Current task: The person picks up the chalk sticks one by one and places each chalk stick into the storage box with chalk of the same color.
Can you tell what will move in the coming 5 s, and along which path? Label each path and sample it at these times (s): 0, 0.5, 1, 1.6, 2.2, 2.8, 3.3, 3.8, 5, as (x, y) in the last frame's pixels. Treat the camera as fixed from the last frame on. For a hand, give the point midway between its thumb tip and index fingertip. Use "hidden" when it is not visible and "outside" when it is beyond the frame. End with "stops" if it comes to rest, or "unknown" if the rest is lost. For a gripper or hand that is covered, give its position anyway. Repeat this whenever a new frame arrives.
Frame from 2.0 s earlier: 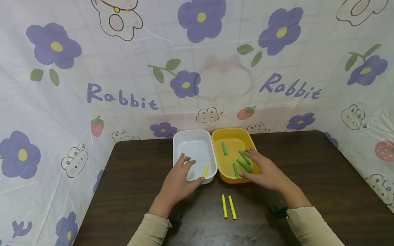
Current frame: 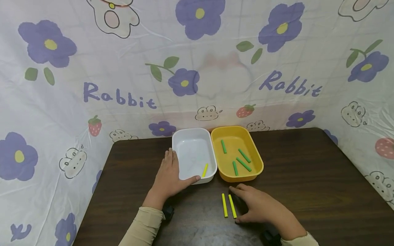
yellow chalk stick: (232, 206) (232, 206) (232, 206) (232, 206) (229, 204) (226, 195) (225, 188) (224, 179) (210, 161)
right hand: (231, 197) (231, 198) (229, 199) (230, 200) (227, 198) (224, 188) (225, 183) (223, 176) (211, 157)

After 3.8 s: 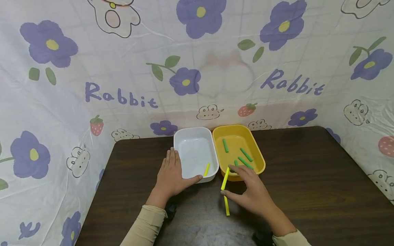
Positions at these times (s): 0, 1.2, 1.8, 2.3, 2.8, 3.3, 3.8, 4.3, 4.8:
yellow chalk stick: (225, 178) (212, 160) (205, 168) stops
yellow chalk stick: (227, 204) (227, 204) (227, 204) (227, 204) (227, 204) (227, 204) (226, 204) (226, 204) (219, 198)
right hand: (225, 175) (213, 156) (211, 156) (218, 171) (223, 187) (224, 196) (224, 197) (224, 197) (218, 192)

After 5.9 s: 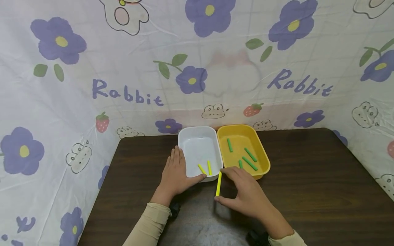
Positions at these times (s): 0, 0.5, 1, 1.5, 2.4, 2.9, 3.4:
yellow chalk stick: (219, 184) (220, 173) (220, 164) (219, 160) (217, 162) (213, 167) (213, 167)
right hand: (218, 179) (219, 169) (220, 160) (219, 157) (217, 157) (217, 159) (221, 159)

